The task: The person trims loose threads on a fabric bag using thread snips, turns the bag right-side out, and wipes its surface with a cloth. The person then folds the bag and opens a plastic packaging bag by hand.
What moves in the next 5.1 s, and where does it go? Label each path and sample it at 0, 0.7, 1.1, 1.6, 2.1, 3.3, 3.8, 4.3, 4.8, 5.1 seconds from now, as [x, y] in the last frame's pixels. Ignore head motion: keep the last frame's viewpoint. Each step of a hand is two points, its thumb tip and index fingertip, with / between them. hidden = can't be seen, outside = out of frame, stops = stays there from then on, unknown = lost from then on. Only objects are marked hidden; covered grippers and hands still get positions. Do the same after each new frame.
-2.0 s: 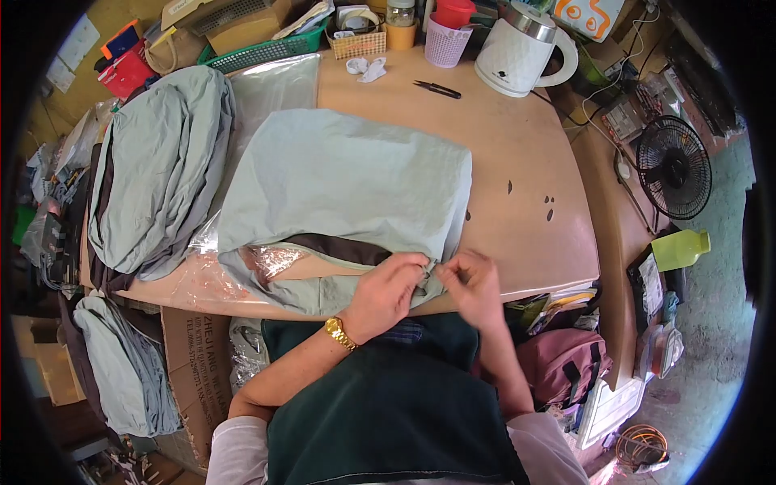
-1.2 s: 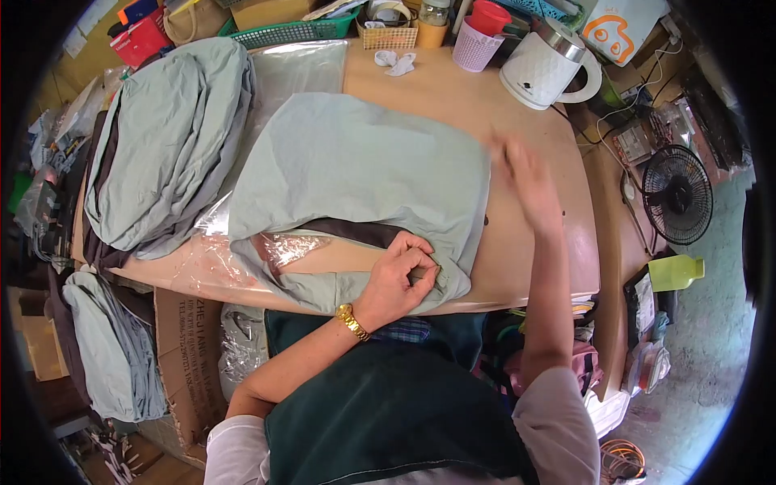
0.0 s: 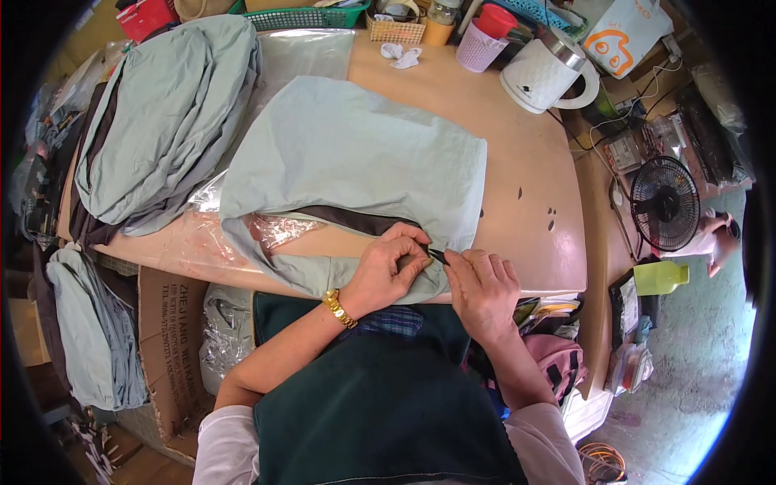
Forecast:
pale green fabric shoulder bag: [358, 172] [346, 172] [344, 171] [344, 173] [345, 169] [432, 191] [460, 187] [452, 166] [447, 166] [443, 166]
black thread snips: [439, 257] [453, 266] [447, 262] [468, 259] [468, 260] [533, 244] [485, 229] [454, 219] [421, 209] [435, 214]
left hand: [424, 262]/[420, 261] [411, 257]/[410, 265] [411, 256]/[407, 253] [426, 265]/[428, 247] [410, 245]/[407, 250] [361, 321]/[341, 323] [434, 292]/[406, 294] [388, 258]/[368, 231] [366, 269]/[383, 250] [391, 264]/[385, 242]
right hand: [455, 271]/[453, 254] [433, 273]/[442, 257] [447, 273]/[455, 250] [442, 257]/[436, 263] [453, 264]/[466, 243] [522, 222]/[529, 218] [455, 227]/[445, 231] [414, 236]/[415, 221] [406, 214]/[414, 208] [411, 242]/[419, 233]

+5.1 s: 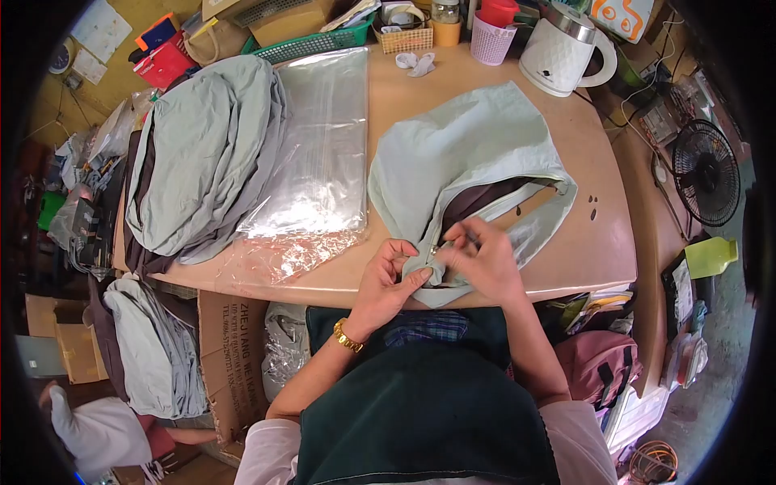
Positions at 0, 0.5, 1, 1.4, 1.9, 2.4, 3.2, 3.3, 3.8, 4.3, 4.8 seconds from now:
black thread snips: [469, 223] [493, 229] [463, 324] [494, 250] [462, 296] [479, 253] [474, 253] [461, 259] [485, 229] [468, 254] [451, 287]
left hand: [426, 273]/[419, 252] [426, 281]/[411, 253] [427, 281]/[413, 253] [425, 284]/[413, 257] [411, 277]/[406, 246] [405, 286]/[410, 244] [442, 263]/[442, 239] [442, 264]/[441, 242] [423, 247]/[421, 248] [432, 265]/[426, 272] [414, 279]/[405, 251]
right hand: [445, 249]/[452, 239] [475, 226]/[475, 214] [420, 337]/[428, 332] [465, 243]/[469, 235] [456, 288]/[465, 285] [464, 239]/[464, 231] [463, 237]/[461, 238] [456, 248]/[453, 242] [457, 245]/[470, 222] [454, 261]/[462, 248] [437, 281]/[439, 269]

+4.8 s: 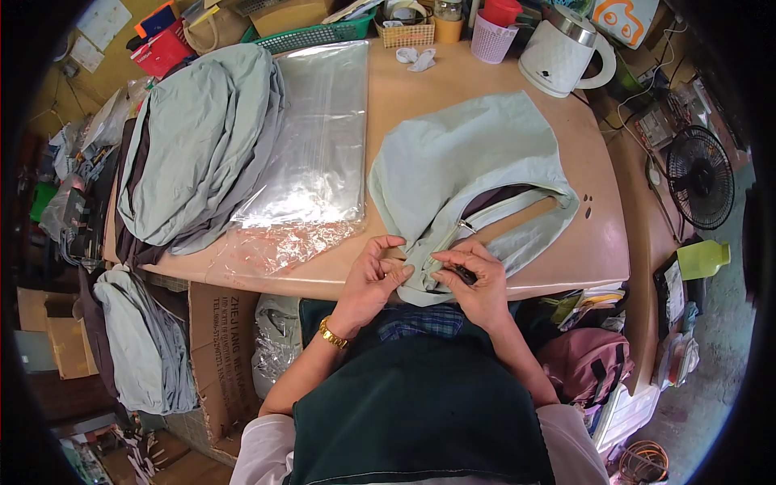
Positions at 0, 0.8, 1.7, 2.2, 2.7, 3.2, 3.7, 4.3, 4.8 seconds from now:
pale green fabric shoulder bag: [470, 173] [468, 179] [444, 179] [434, 165] [430, 171] [442, 170] [453, 175] [448, 191] [443, 202]
black thread snips: [461, 273] [480, 262] [573, 105] stops
left hand: [412, 271]/[402, 243] [408, 267]/[398, 244] [345, 133]/[334, 128] [365, 241]/[383, 216] [434, 226]/[432, 201] [427, 252]/[437, 215] [400, 266]/[390, 267] [384, 275]/[376, 278] [337, 168]/[321, 140]
right hand: [435, 273]/[437, 262] [455, 256]/[459, 245] [538, 138]/[540, 113] [456, 241]/[458, 218] [435, 268]/[436, 238] [462, 263]/[458, 237] [415, 258]/[422, 248] [487, 235]/[489, 232] [546, 159]/[554, 149]

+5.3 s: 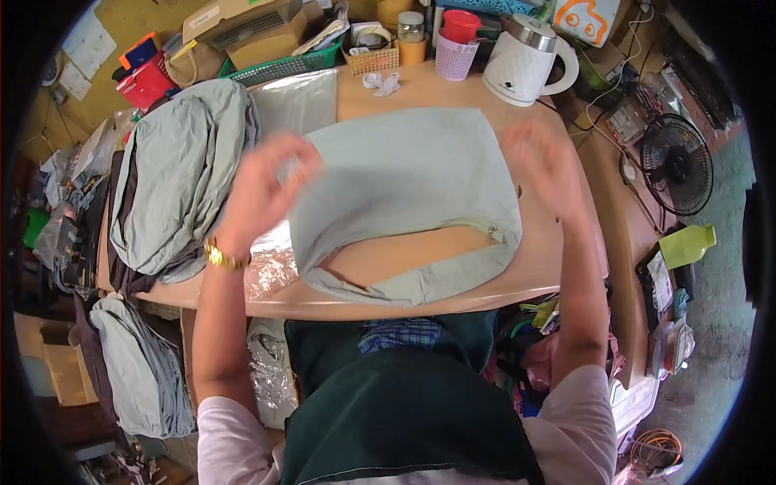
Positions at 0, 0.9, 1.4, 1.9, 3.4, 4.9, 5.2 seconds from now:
pale green fabric shoulder bag: [404, 188] [393, 175] [404, 183] [389, 183] [388, 182] [401, 179] [393, 179]
left hand: [320, 169]/[313, 162] [426, 250]/[414, 227] [393, 266]/[388, 265] [453, 244]/[448, 238] [445, 245]/[428, 247] [423, 253]/[402, 254] [418, 348]/[417, 330]
right hand: [505, 152]/[504, 141] [481, 233]/[485, 236] [492, 252]/[480, 237] [465, 261]/[449, 253] [466, 254]/[449, 251] [417, 338]/[414, 322] [452, 227]/[456, 225]

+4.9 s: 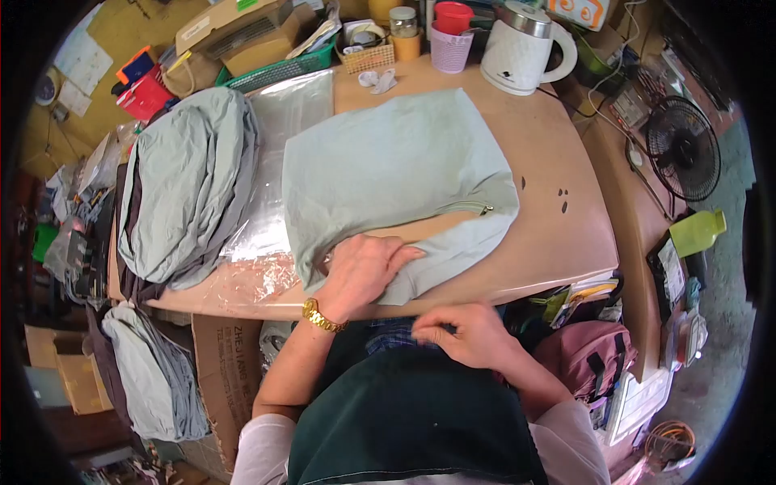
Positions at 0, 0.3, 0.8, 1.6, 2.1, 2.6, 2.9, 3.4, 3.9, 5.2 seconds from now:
pale green fabric shoulder bag: [398, 176] [387, 177] [396, 163] [386, 173] [387, 183] [413, 239] [416, 235] [402, 136] [405, 206] [408, 217]
left hand: [422, 250]/[402, 252] [420, 348]/[418, 329] [347, 229]/[369, 212] [380, 252]/[393, 247] [282, 242]/[291, 234] [322, 195]/[316, 192] [313, 175]/[308, 186] [265, 213]/[261, 211] [315, 276]/[306, 254] [344, 289]/[355, 293]
right hand: [419, 337]/[416, 322] [449, 223]/[453, 221] [508, 234]/[511, 221] [391, 218]/[399, 220] [498, 267]/[504, 244] [504, 172]/[504, 170] [506, 166]/[508, 173] [574, 188]/[565, 178] [515, 233]/[519, 225] [372, 223]/[376, 201]

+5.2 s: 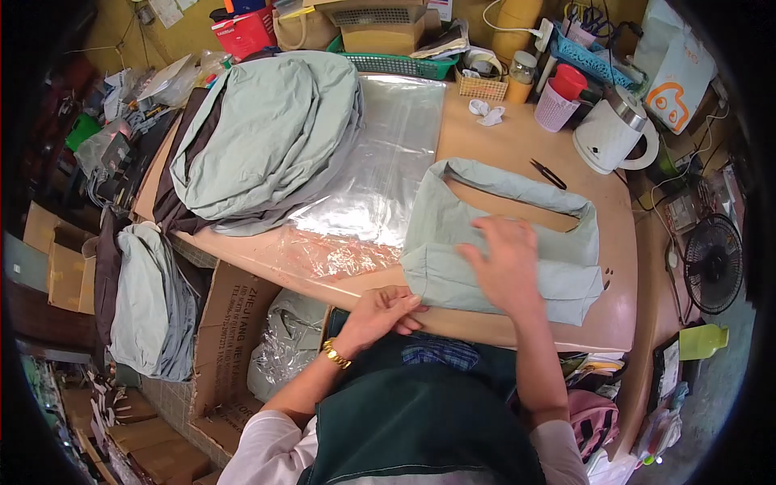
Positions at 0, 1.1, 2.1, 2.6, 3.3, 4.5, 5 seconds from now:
pale green fabric shoulder bag: [500, 252] [465, 261] [487, 259] [495, 248] [500, 245] [484, 254] [485, 261]
left hand: [416, 296]/[419, 302] [403, 223]/[385, 196] [424, 252]/[405, 229] [395, 278]/[403, 271] [470, 297]/[477, 241] [388, 165]/[422, 168] [470, 216]/[482, 210]
right hand: [469, 246]/[480, 228] [506, 323]/[552, 294] [554, 278]/[568, 274] [565, 317]/[569, 311] [531, 297]/[558, 263] [603, 239]/[564, 222] [589, 233]/[568, 219]

